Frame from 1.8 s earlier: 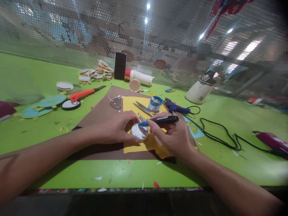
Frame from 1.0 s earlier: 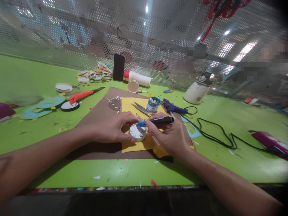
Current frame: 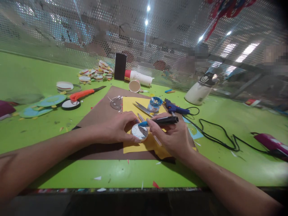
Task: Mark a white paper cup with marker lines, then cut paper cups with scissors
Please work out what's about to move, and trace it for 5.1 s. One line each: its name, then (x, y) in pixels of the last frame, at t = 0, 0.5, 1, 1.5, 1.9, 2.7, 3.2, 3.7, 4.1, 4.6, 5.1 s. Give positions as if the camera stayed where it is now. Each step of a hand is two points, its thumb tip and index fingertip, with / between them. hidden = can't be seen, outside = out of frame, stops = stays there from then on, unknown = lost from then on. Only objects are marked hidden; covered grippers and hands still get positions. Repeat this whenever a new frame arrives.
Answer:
blue and black marker: (158, 121) (158, 123) (161, 123) (160, 122) (159, 123) (167, 122) (160, 123) (158, 123) (157, 124) (165, 119) (159, 122)
right hand: (149, 122)/(151, 124) (147, 123)/(149, 126) (150, 123)/(152, 126) (149, 121)/(152, 126) (149, 121)/(151, 126) (154, 120)/(157, 126) (149, 123)/(148, 124) (147, 124)/(147, 125) (145, 124)/(147, 125) (153, 117)/(153, 122) (149, 121)/(150, 124)

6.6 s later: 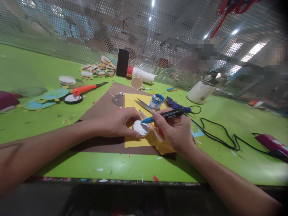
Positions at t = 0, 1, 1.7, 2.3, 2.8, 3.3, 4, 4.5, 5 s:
right hand: (153, 114)/(154, 119) (149, 111)/(157, 124) (151, 114)/(155, 125) (148, 114)/(153, 125) (151, 112)/(154, 121) (150, 113)/(152, 120) (156, 111)/(157, 119) (152, 114)/(153, 118) (150, 114)/(153, 120)

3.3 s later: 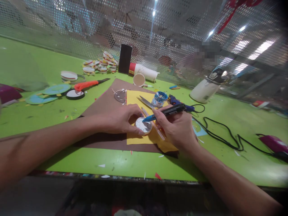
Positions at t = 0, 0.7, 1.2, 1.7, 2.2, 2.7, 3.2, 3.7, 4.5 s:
blue and black marker: (164, 113) (170, 114) (165, 114) (164, 115) (163, 116) (162, 116) (165, 116) (167, 114) (165, 116)
right hand: (153, 110)/(155, 117) (159, 108)/(161, 117) (155, 111)/(157, 115) (153, 111)/(156, 117) (151, 116)/(154, 119) (150, 116)/(156, 121) (154, 114)/(158, 118) (156, 113)/(158, 116) (153, 114)/(157, 120)

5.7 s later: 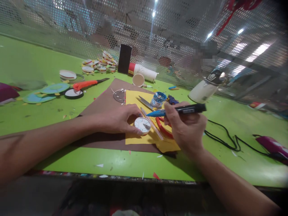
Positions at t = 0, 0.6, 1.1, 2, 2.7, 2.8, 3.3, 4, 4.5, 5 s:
blue and black marker: (176, 111) (188, 103) (188, 100) (178, 105) (181, 99) (183, 97) (217, 80) (168, 93) (168, 92) (172, 89)
white paper cup base with marker lines: (143, 125) (143, 124) (144, 117) (141, 120) stops
left hand: (145, 134)/(143, 122) (146, 133)/(143, 121) (143, 125)/(141, 111) (144, 130)/(133, 119) (135, 104)/(130, 109) (136, 105)/(132, 110) (143, 123)/(140, 114) (141, 128)/(143, 114) stops
right hand: (163, 106)/(167, 117) (178, 96)/(176, 95) (178, 96)/(177, 89) (168, 104)/(167, 95) (175, 97)/(169, 92) (181, 94)/(174, 92) (218, 71)/(217, 73) (166, 89)/(167, 89) (163, 97)/(172, 83) (158, 97)/(165, 84)

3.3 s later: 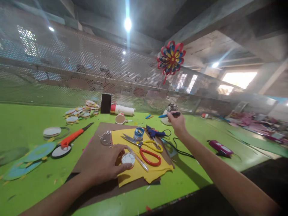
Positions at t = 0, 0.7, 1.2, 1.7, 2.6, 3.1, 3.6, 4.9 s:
blue and black marker: (170, 115) (144, 127) (144, 128) (147, 124) (142, 112) stops
small blue jar: (139, 134) (139, 134) (139, 134) (140, 130) (139, 116) stops
left hand: (131, 162)/(127, 153) (129, 167)/(129, 152) (130, 166)/(130, 152) (130, 167)/(130, 151) (127, 178)/(130, 149) (129, 169)/(127, 154) (129, 172)/(127, 156) (133, 171)/(127, 157)
right hand: (168, 110)/(168, 110) (143, 125)/(144, 123) (142, 132)/(146, 120) (139, 132)/(141, 120) (139, 114)/(141, 111) (145, 130)/(146, 127) (151, 133)/(148, 132) (147, 137)/(145, 136)

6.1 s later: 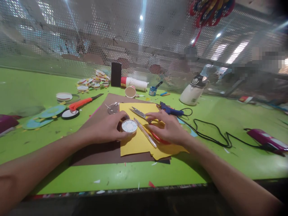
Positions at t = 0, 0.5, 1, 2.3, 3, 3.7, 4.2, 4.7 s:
white paper cup base with marker lines: (129, 126) (129, 127) (128, 133) (128, 133) (129, 133) (129, 130) stops
narrow yellow paper strip: hidden hidden hidden hidden (182, 153) (145, 119) (150, 121) (144, 121)
left hand: (133, 133)/(127, 124) (133, 134)/(129, 125) (131, 141)/(130, 128) (130, 141)/(131, 129) (132, 139)/(130, 127) (130, 140)/(130, 125) (122, 131)/(133, 115) (121, 105)/(113, 117)
right hand: (150, 125)/(144, 116) (145, 126)/(141, 123) (151, 115)/(149, 110) (145, 128)/(146, 135) (176, 143)/(178, 144) (142, 110)/(149, 111) (150, 110)/(155, 113) (146, 113)/(150, 116)

